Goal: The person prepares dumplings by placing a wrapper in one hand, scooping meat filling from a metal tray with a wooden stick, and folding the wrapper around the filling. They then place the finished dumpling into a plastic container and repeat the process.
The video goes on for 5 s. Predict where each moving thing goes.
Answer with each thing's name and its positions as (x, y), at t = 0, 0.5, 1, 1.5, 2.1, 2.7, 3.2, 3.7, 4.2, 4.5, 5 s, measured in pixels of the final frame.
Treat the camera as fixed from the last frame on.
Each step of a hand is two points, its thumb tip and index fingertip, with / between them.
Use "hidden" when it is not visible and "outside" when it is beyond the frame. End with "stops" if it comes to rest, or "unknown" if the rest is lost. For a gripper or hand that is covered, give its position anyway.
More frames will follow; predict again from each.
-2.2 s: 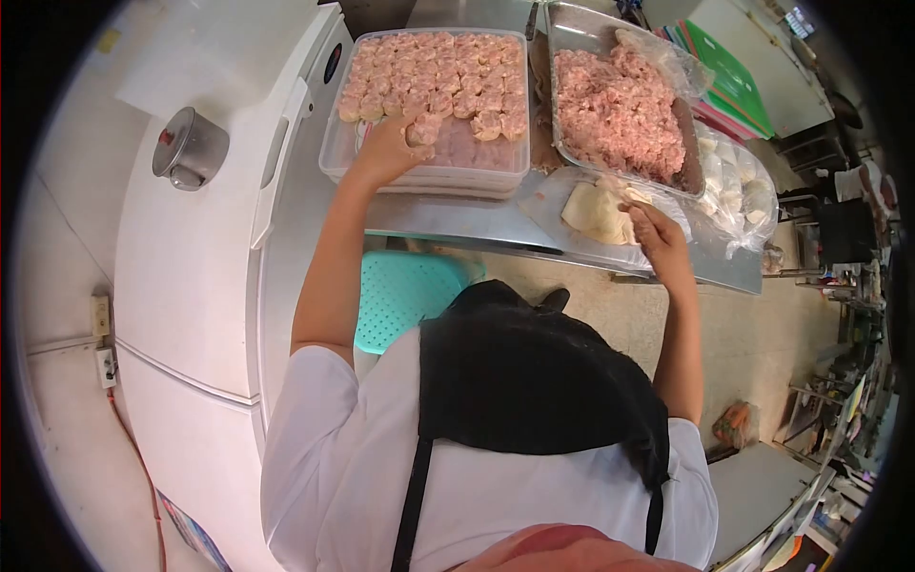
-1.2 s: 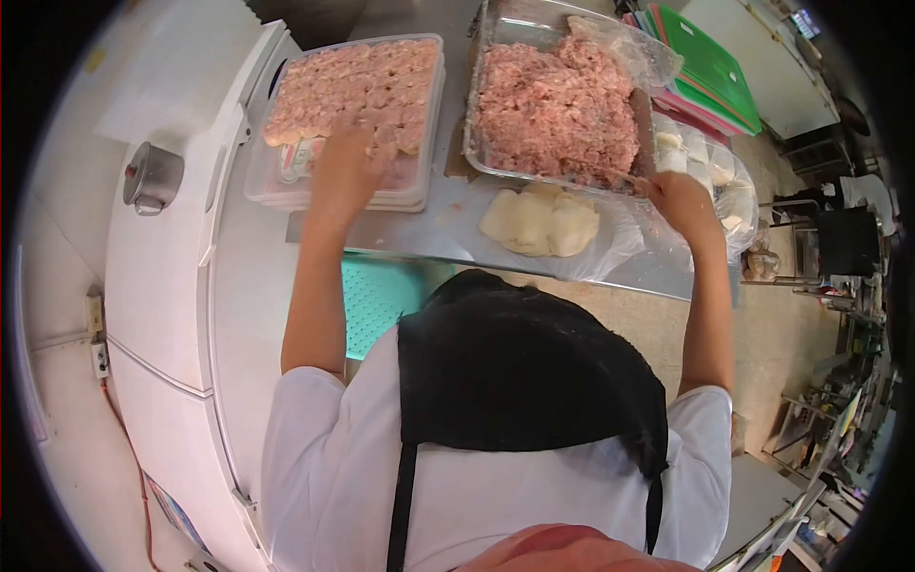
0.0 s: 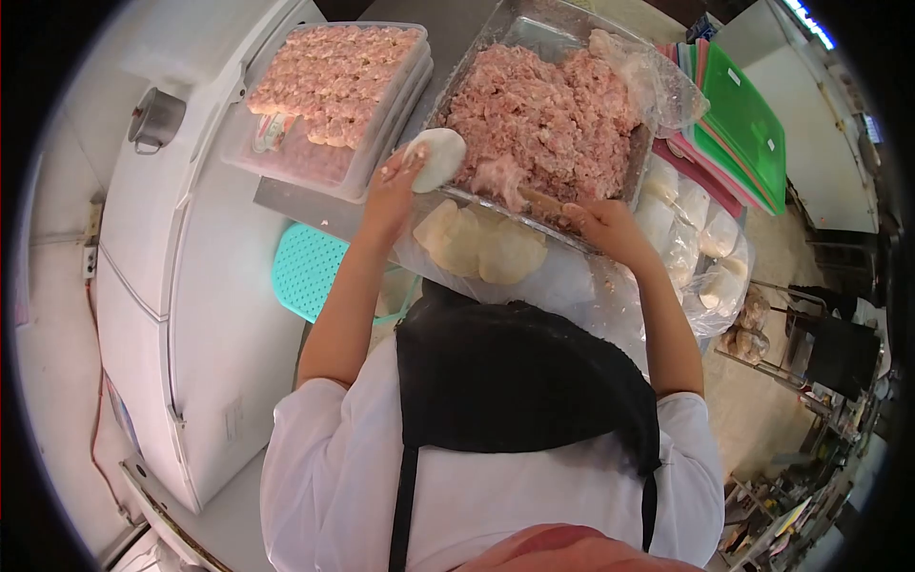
wooden stick: (540, 200) (523, 155) (495, 142) (530, 158) (573, 169) (548, 174) (511, 178) (484, 172) (584, 190) (572, 192) (554, 195)
dumpling wrapper: (436, 157) (466, 125) (465, 123) (488, 142) (494, 143) (509, 148) (384, 136) (296, 130) stops
left hand: (418, 152)/(424, 141) (422, 91)/(478, 94) (441, 72)/(491, 88) (500, 169)/(527, 113) (511, 165)/(514, 138) (525, 181)/(526, 140) (406, 163)/(405, 127) (297, 141)/(290, 107) (309, 140)/(308, 97) (491, 281)/(506, 266) (498, 230)/(504, 227)
right hand: (569, 210)/(573, 222) (559, 190)/(565, 175) (542, 200)/(543, 180) (576, 212)/(570, 191) (616, 202)/(617, 188) (605, 217)/(602, 198) (542, 208)/(545, 185) (495, 216)/(498, 204) (610, 206)/(622, 217) (607, 229)/(612, 238) (582, 204)/(593, 213)

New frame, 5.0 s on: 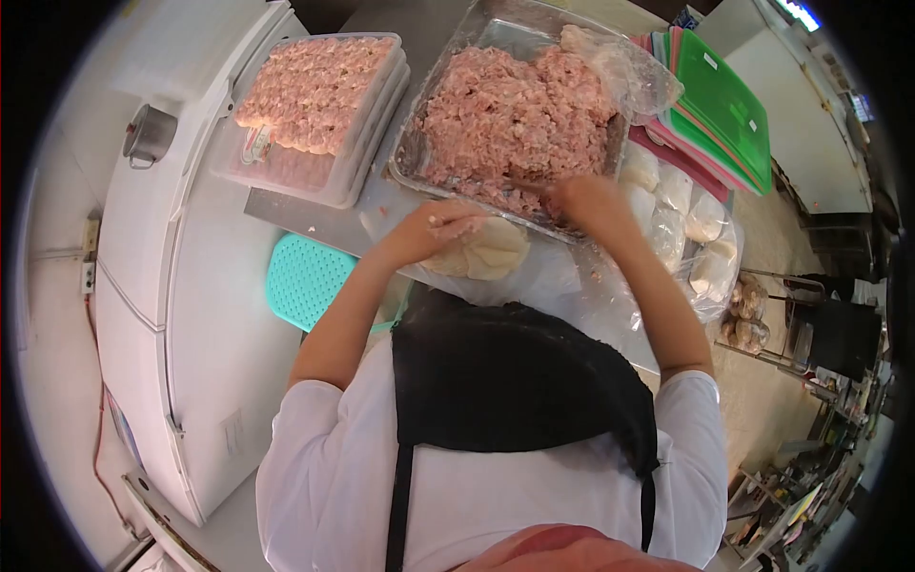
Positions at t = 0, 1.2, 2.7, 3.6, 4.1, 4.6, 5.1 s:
wooden stick: (530, 187) (467, 127) (509, 170) (443, 173) (457, 179) (521, 216) (497, 205)
dumpling wrapper: (469, 229) (434, 112) (471, 143) (253, 138) (277, 132) stops
left hand: (474, 223)/(481, 221) (392, 73)/(445, 78) (485, 178)/(493, 133) (259, 153)/(250, 122) (283, 138)/(272, 109) (435, 236)/(446, 216) (496, 253)/(502, 239)
right hand: (558, 194)/(570, 203) (529, 177)/(520, 147) (560, 207)/(554, 186) (454, 208)/(463, 195) (463, 208)/(470, 201) (541, 231)/(546, 234) (599, 220)/(603, 225)

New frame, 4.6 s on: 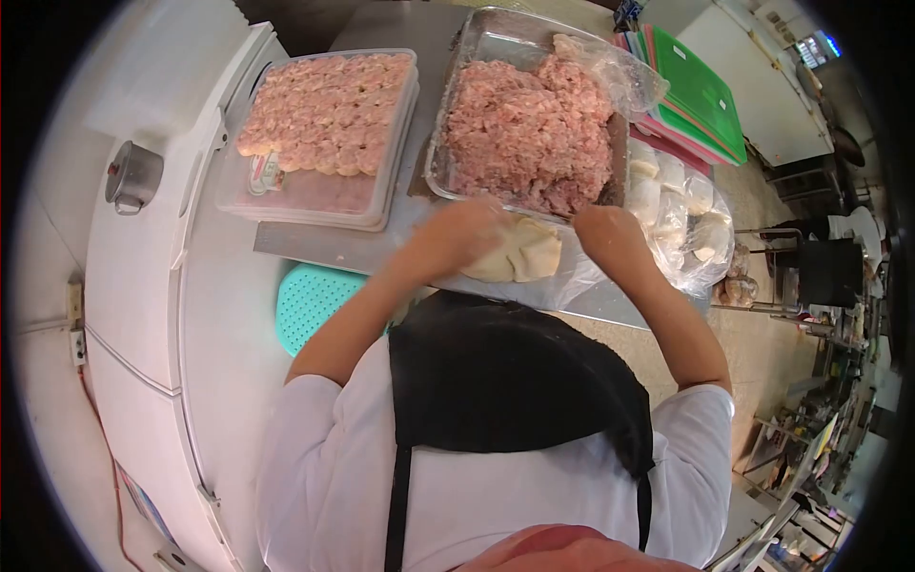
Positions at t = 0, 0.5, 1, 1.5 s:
wooden stick: (563, 216) (541, 209) (518, 203) (496, 197)
dumpling wrapper: hidden hidden (483, 163) (407, 116)
left hand: (496, 244)/(505, 224) (545, 253)/(546, 240) (462, 162)/(464, 145) (396, 108)/(409, 95)
right hand: (585, 227)/(587, 229) (630, 211)/(631, 214) (588, 218)/(588, 220) (523, 202)/(537, 211)

